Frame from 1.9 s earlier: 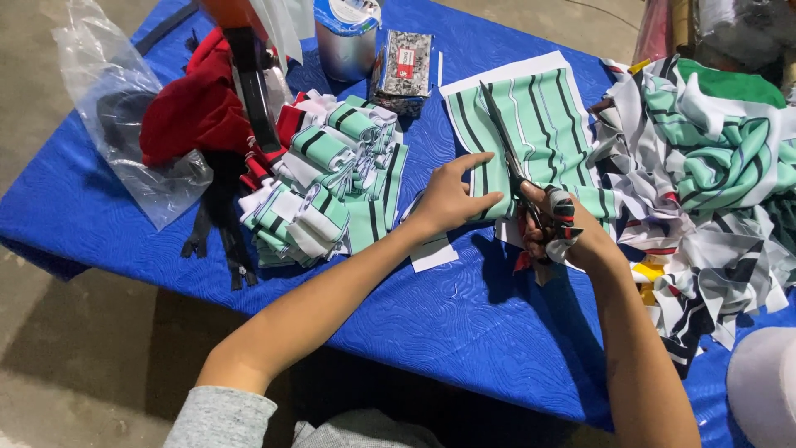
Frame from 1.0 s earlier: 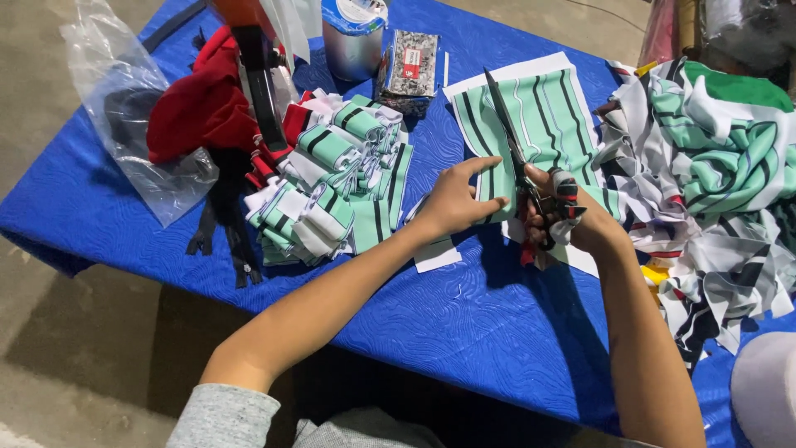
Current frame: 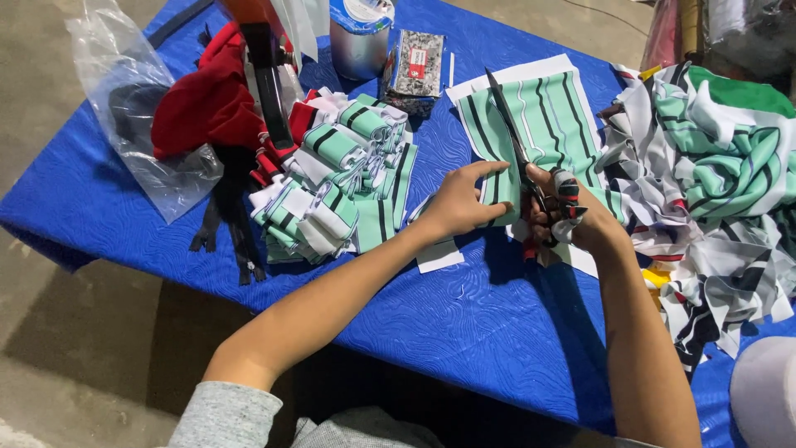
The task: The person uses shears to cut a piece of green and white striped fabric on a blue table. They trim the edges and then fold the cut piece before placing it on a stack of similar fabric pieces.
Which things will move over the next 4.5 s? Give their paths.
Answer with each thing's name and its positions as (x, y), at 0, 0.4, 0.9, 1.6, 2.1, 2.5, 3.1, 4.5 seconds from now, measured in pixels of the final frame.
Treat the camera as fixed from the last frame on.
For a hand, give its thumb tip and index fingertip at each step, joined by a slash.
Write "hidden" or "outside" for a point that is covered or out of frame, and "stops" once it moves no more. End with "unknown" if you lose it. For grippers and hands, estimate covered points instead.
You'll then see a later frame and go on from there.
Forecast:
large black shears: (525, 178) (559, 221) (569, 177) (568, 185) (579, 253) (549, 245) (538, 225) (536, 215)
green and white striped fabric strip: (499, 188) (458, 149) (448, 156) (469, 157) (476, 156) (477, 144) stops
green striped fabric panel with white border: (550, 133) (550, 133) (544, 160) (575, 176) stops
left hand: (507, 205)/(510, 163) (470, 165)/(457, 164) (536, 259)/(538, 228) (482, 169)/(476, 131) (491, 175)/(484, 137) (489, 166)/(482, 164) (502, 174)/(494, 167) (493, 173)/(499, 169)
right hand: (517, 169)/(526, 204) (587, 225)/(581, 273) (605, 182)/(597, 235) (590, 187)/(581, 233) (632, 276)/(619, 319) (585, 261)/(577, 302) (573, 245)/(550, 280) (525, 229)/(544, 271)

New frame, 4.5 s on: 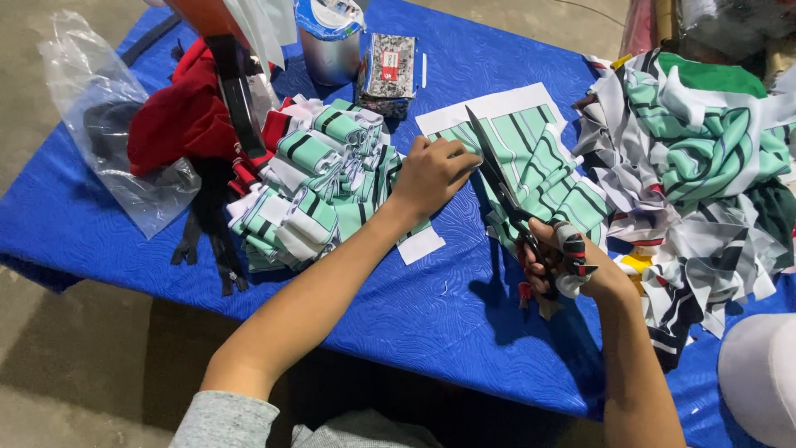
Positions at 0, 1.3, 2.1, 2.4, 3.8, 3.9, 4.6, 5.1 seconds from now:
large black shears: (511, 207) (512, 208) (513, 206) (510, 202) (503, 190) stops
left hand: (470, 168)/(475, 164) (470, 171)/(477, 168) (470, 173)/(477, 171) (469, 175)/(479, 170) (470, 179)/(479, 173) (470, 178)/(479, 173) (475, 180)/(480, 177) (476, 183)/(480, 181)
right hand: (501, 221)/(522, 261) (508, 238)/(534, 279) (505, 234)/(536, 272) (501, 234)/(536, 272) (494, 222)/(525, 265) (494, 222)/(525, 265) (497, 217)/(526, 261) (495, 210)/(523, 256)

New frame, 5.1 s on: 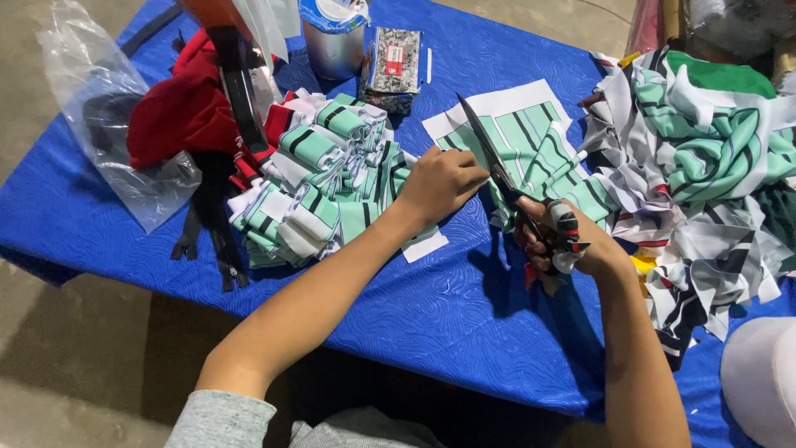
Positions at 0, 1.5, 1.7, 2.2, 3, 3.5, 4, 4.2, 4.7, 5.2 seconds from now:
large black shears: (509, 188) (494, 182) (491, 182) (481, 173) (616, 176) (667, 156) stops
green and white striped fabric strip: (460, 142) (456, 145) (457, 144) (457, 145) (452, 158) (476, 194) (538, 167) (527, 184) (553, 108) (486, 171)
left hand: (481, 181)/(485, 179) (480, 187)/(481, 183) (480, 188)/(481, 185) (481, 190)/(482, 186) (489, 190)/(482, 182) (484, 214)/(497, 171) (479, 204)/(469, 174) (447, 214)/(433, 189) (514, 20)/(523, 10) (473, 150)/(463, 129)
right hand: (501, 210)/(528, 256) (499, 201)/(529, 239) (498, 204)/(527, 242) (492, 196)/(521, 232) (594, 196)/(608, 228) (491, 191)/(500, 187) (645, 161)/(647, 156) (642, 164)/(646, 158) (603, 174)/(606, 175) (485, 230)/(486, 221)

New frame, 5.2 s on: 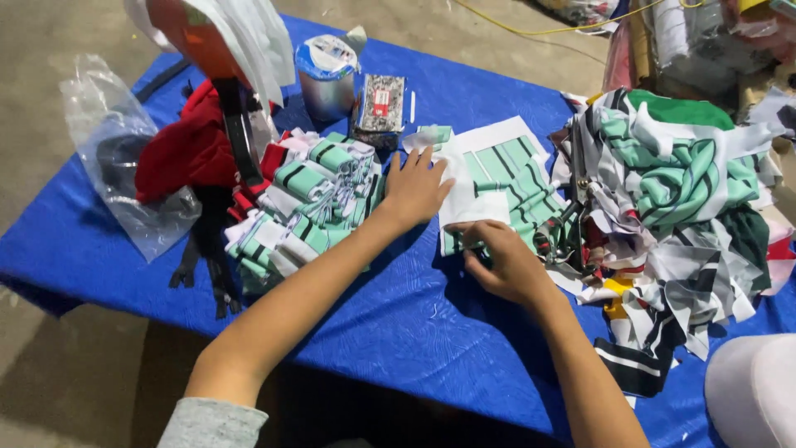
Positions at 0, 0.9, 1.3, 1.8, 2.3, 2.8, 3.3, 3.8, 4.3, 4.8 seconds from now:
green and white striped fabric strip: (463, 199) (455, 212) (453, 198) (447, 207) (443, 215) (444, 214) (446, 217) (448, 207) stops
left hand: (452, 181)/(444, 162) (476, 172)/(467, 161) (464, 209)/(462, 176) (449, 197)/(451, 175) (444, 201)/(450, 196) (444, 186)/(459, 166) (454, 201)/(466, 182) (454, 211)/(450, 187) (456, 211)/(450, 179) (451, 202)/(440, 174)
right hand: (461, 253)/(462, 245) (449, 268)/(455, 266) (448, 246)/(449, 236) (438, 251)/(440, 235) (454, 241)/(459, 221) (447, 248)/(452, 224) (459, 247)/(455, 236) (442, 265)/(450, 253) (428, 281)/(439, 267) (445, 275)/(452, 263)

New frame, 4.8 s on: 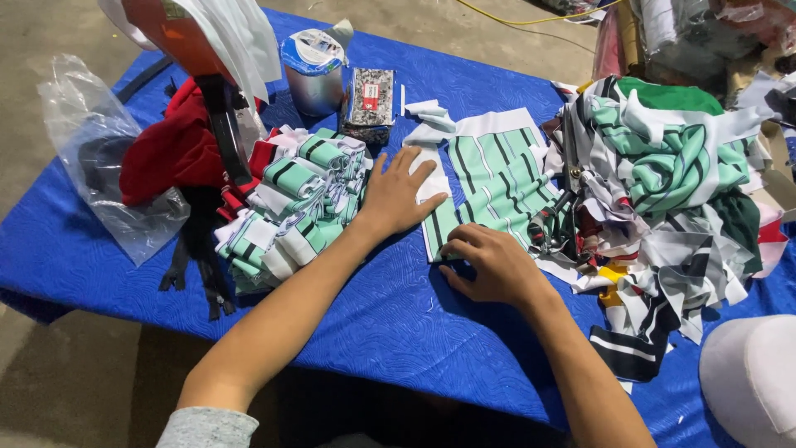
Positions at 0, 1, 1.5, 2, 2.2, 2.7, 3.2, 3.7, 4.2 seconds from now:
green and white striped fabric strip: (437, 199) (434, 188) (433, 188) (431, 188) (431, 188) (432, 186) (430, 187) stops
left hand: (445, 196)/(432, 168) (442, 183)/(432, 202) (440, 208)/(431, 199) (435, 196)/(429, 194) (436, 194)/(430, 193) (432, 191)/(427, 185) (433, 193)/(431, 181) (434, 200)/(434, 180) (425, 182)/(426, 176)
right hand: (441, 269)/(447, 257) (436, 220)/(434, 211) (436, 250)/(433, 234) (432, 261)/(439, 257) (432, 246)/(434, 238) (433, 245)/(437, 223) (432, 244)/(433, 239) (431, 243)/(430, 231) (432, 255)/(430, 236)

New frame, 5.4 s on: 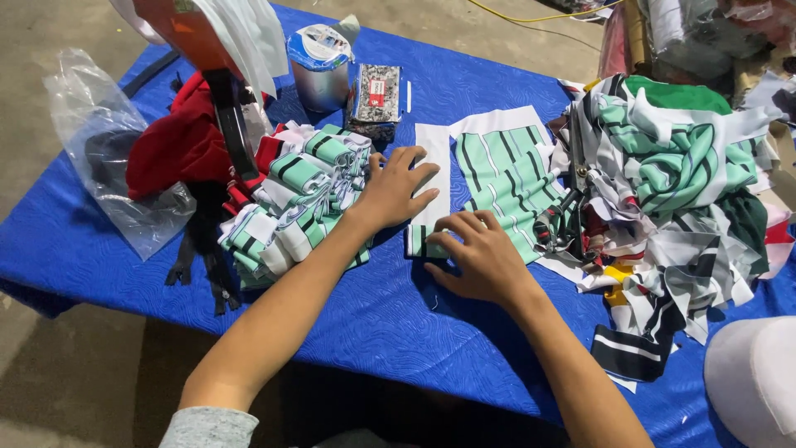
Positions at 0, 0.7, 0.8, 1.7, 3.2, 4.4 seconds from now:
green and white striped fabric strip: (430, 199) (428, 208) (429, 209) (431, 216) (422, 235) (428, 237)
left hand: (434, 192)/(435, 173) (437, 195)/(436, 173) (437, 196)/(436, 174) (436, 195)/(433, 172) (439, 201)/(437, 173) (455, 212)/(451, 191)
right hand: (431, 262)/(430, 241) (430, 249)/(431, 237) (431, 241)/(430, 222) (428, 269)/(439, 263) (431, 258)/(430, 248) (433, 257)/(437, 250)

